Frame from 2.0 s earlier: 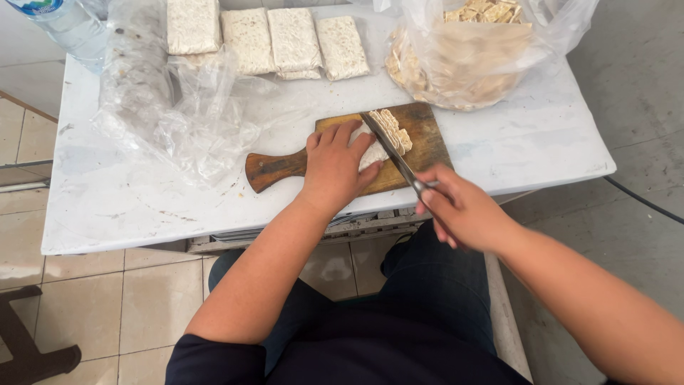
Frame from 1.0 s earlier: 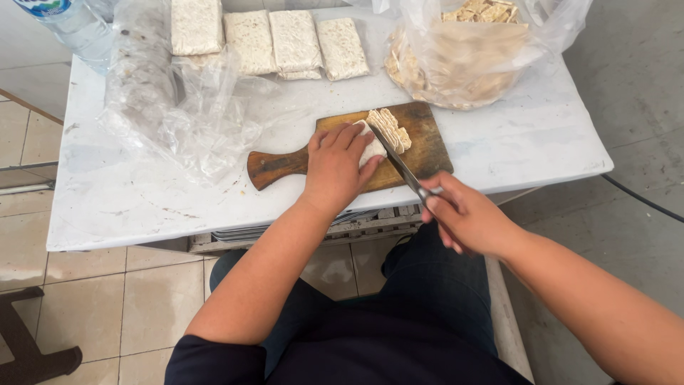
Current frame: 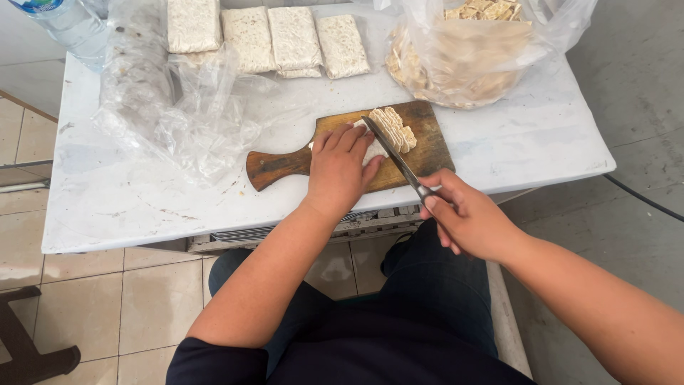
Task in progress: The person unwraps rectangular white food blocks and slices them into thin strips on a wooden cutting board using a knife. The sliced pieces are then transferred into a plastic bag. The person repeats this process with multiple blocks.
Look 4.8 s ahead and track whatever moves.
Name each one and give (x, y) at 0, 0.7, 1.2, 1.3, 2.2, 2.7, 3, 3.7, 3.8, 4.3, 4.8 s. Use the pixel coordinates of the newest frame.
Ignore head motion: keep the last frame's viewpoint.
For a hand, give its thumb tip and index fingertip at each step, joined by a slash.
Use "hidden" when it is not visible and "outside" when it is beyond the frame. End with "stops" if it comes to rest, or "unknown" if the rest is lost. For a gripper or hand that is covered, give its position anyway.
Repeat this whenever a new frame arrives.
kitchen knife with brown handle: (416, 184) (438, 201) (402, 169) (398, 164) (405, 173) (440, 204) (418, 190) (442, 207) (433, 199) (403, 175) (417, 184)
right hand: (428, 202)/(417, 186) (456, 221)/(441, 205) (413, 186)/(404, 173) (405, 177)/(396, 165) (412, 188)/(403, 175) (454, 226)/(440, 211) (430, 208)/(420, 192) (458, 229)/(445, 216) (445, 218)/(434, 205) (411, 187)/(404, 180) (428, 199)/(419, 189)

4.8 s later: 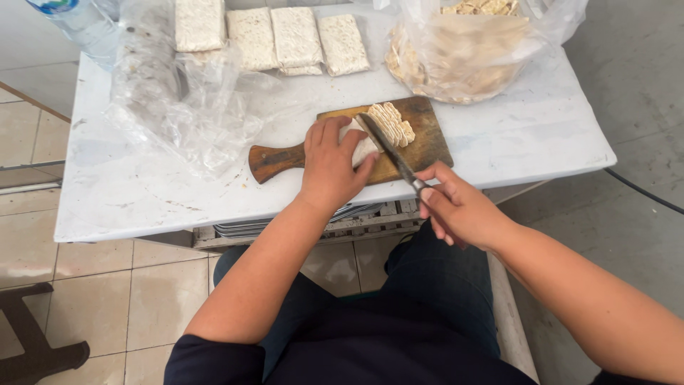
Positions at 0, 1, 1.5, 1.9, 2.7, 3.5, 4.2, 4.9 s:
kitchen knife with brown handle: (413, 180) (432, 188) (452, 191) (454, 195) (450, 202) (413, 194) (415, 191) (405, 182)
bunch of thin tempeh slices: (392, 125) (407, 121) (403, 126) (406, 126) (407, 130) (397, 128) stops
left hand: (373, 156)/(363, 134) (370, 141)/(363, 116) (373, 129)/(420, 99) (383, 137)/(410, 113) (390, 140)/(420, 112) (358, 176)/(344, 127) (367, 158)/(363, 137) (368, 156)/(361, 136)
right hand: (424, 195)/(415, 185) (446, 203)/(436, 191) (467, 209)/(457, 196) (471, 213)/(460, 200) (465, 221)/(455, 206) (427, 210)/(419, 197) (428, 207)/(417, 192) (411, 191)/(409, 187)

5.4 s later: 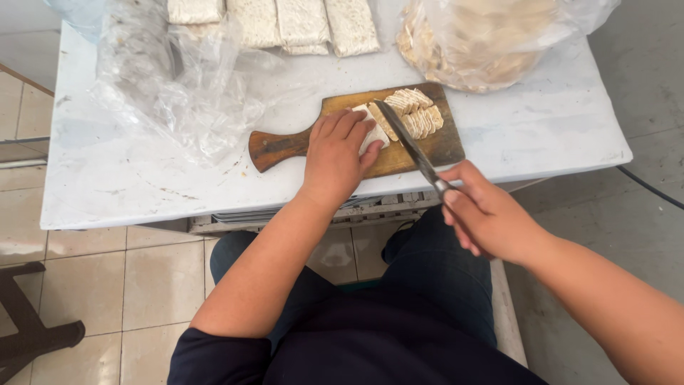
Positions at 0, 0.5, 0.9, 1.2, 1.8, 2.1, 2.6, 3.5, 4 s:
kitchen knife with brown handle: (435, 180) (408, 162) (445, 207) (434, 178) (399, 156) (449, 209) (418, 175) (429, 181) (401, 162)
right hand: (447, 196)/(439, 185) (417, 174)/(410, 166) (457, 217)/(448, 212) (449, 191)/(437, 183) (408, 165)/(402, 158) (460, 221)/(456, 223) (427, 186)/(420, 180) (439, 194)/(435, 185) (408, 170)/(405, 164)

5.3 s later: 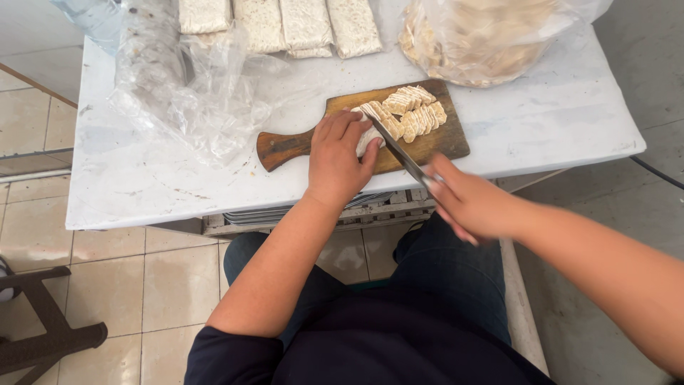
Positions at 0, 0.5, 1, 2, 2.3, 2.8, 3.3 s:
kitchen knife with brown handle: (421, 178) (426, 172) (395, 152) (412, 168) (404, 163) (431, 178) (394, 153)
right hand: (427, 186)/(423, 181) (433, 183)/(431, 177) (403, 161)/(399, 158) (417, 176)/(416, 170) (411, 171)/(409, 170) (439, 192)/(435, 183) (400, 162)/(399, 159)

